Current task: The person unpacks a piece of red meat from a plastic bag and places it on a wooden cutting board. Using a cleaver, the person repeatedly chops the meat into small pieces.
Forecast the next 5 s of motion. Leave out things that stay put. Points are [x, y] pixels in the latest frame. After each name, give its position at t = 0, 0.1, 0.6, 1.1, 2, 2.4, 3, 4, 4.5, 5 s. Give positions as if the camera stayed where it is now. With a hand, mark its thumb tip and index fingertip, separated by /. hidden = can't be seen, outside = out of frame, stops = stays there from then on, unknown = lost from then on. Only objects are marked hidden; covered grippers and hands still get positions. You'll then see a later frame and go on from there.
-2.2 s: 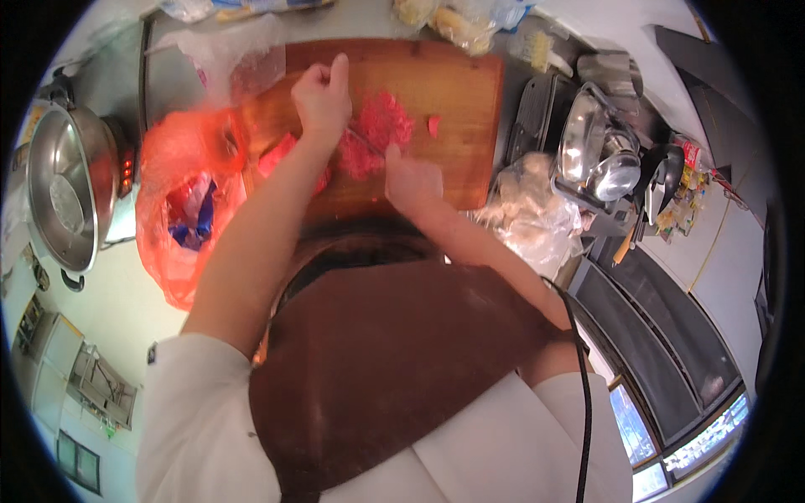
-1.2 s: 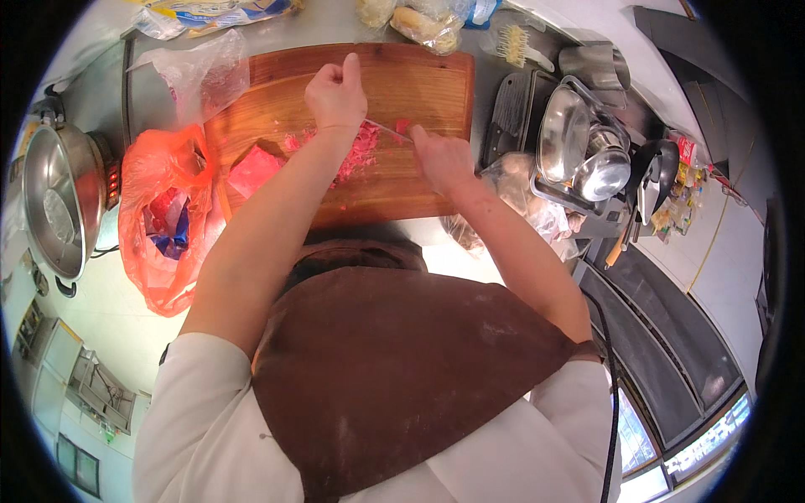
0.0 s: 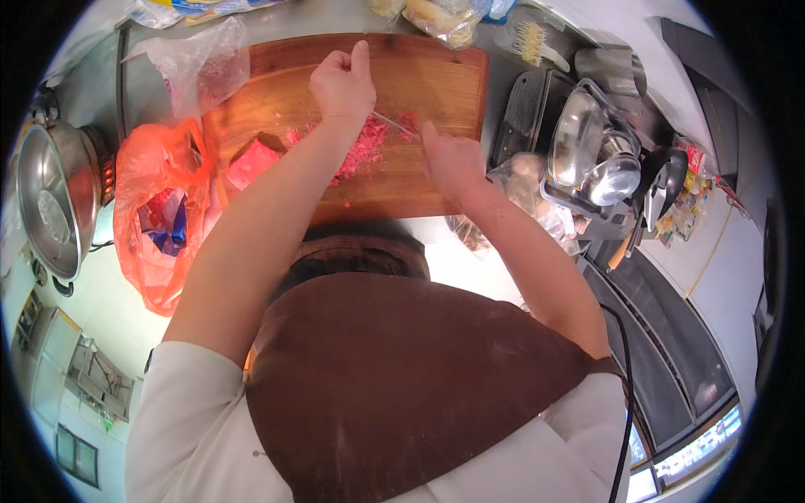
steel cleaver: [394, 123] [395, 126] [326, 162] [328, 163] [341, 145] [327, 158] [322, 158] [327, 154] [329, 158] [326, 167]
left hand: [366, 44]/[357, 73] [370, 47]/[361, 76] [293, 80]/[296, 109] [292, 89]/[290, 113] [316, 57]/[311, 81] [286, 77]/[293, 107] [272, 77]/[284, 107] [277, 73]/[286, 104] [284, 80]/[290, 112] [298, 84]/[296, 111]
right hand: [429, 150]/[428, 136] [429, 154]/[429, 142] [376, 190]/[375, 183] [370, 186]/[370, 179] [369, 172]/[376, 164] [368, 183]/[370, 176] [372, 181]/[373, 174] [374, 175]/[375, 169] [371, 183]/[373, 177] [362, 192]/[367, 186]

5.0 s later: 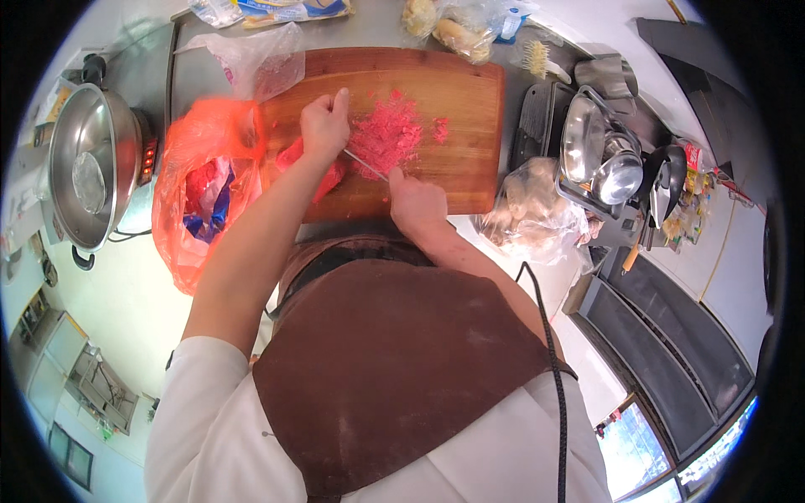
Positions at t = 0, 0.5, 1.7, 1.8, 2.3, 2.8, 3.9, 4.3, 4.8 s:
steel cleaver: [366, 165] [373, 150] [364, 157] [363, 159] [373, 159] [362, 159] [332, 167] [319, 150] [320, 150]
left hand: [345, 88]/[341, 113] [332, 110]/[319, 102] [363, 70]/[353, 94] [365, 77]/[351, 99] [373, 85]/[356, 105] [360, 77]/[349, 101] [310, 87]/[304, 110] [297, 78]/[291, 102] [299, 71]/[291, 97]
right hand: [398, 191]/[402, 184] [397, 192]/[405, 185] [392, 200]/[394, 188] [391, 197]/[393, 187] [392, 190]/[396, 181] [391, 201]/[393, 190] [369, 188]/[371, 183] [356, 181]/[358, 167] [352, 175]/[355, 168]

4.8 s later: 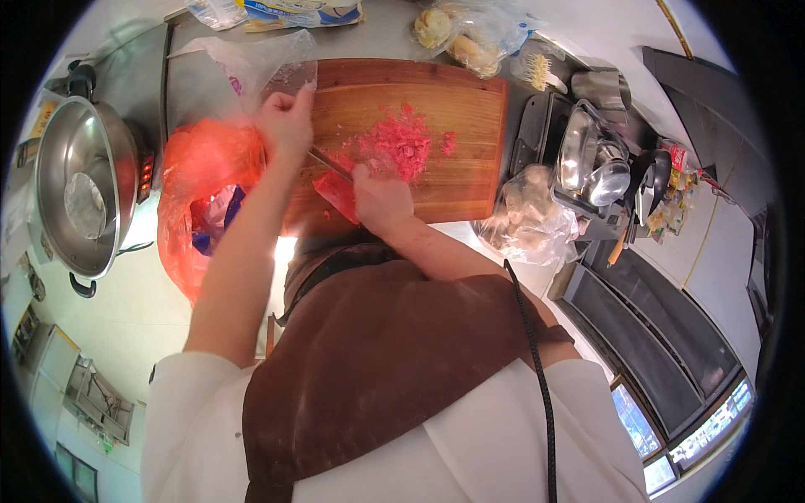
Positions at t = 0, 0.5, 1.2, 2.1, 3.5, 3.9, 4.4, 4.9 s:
steel cleaver: [332, 163] [345, 169] [347, 169] [412, 130] [385, 156] [399, 141] [372, 162] [370, 153]
block of red meat: [337, 192] [337, 192] [337, 192] [363, 199] [344, 199] stops
left hand: [312, 83]/[302, 109] [326, 86]/[311, 112] [326, 85]/[314, 110] [361, 210]/[355, 163] [392, 78]/[380, 86] [363, 126]/[359, 120] [378, 86]/[368, 98] [382, 75]/[369, 91]
right hand: [362, 187]/[365, 180] [363, 183]/[366, 174] [363, 186]/[364, 180] [417, 174]/[425, 170] [399, 193]/[403, 182] [410, 192]/[420, 184] [394, 205]/[398, 194] [389, 192]/[390, 182]

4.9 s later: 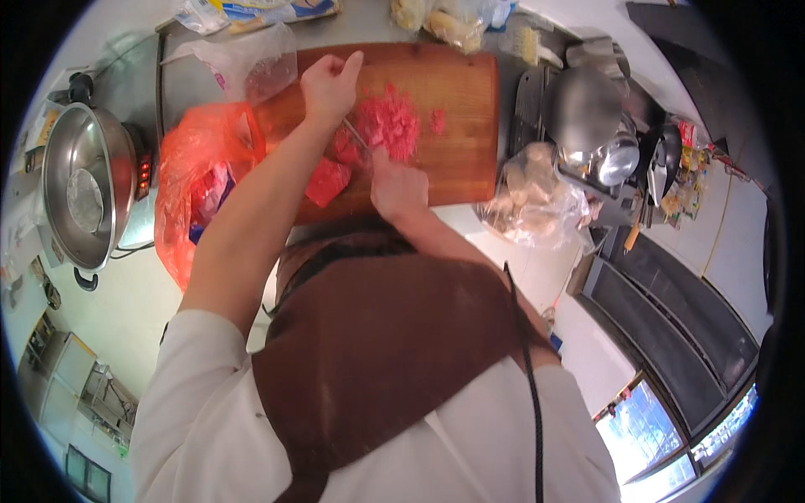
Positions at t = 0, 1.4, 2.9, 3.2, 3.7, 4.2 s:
steel cleaver: [357, 137] [374, 138] [376, 121] [383, 120] [368, 130] [373, 136]
left hand: [362, 58]/[351, 76] [369, 55]/[362, 76] [378, 45]/[367, 62] [383, 39]/[372, 56] [356, 51]/[350, 72] [364, 56]/[353, 78]
right hand: [380, 176]/[380, 166] [398, 181]/[400, 172] [402, 161]/[404, 149] [401, 159]/[403, 146] [397, 170]/[396, 156] [398, 162]/[398, 154]

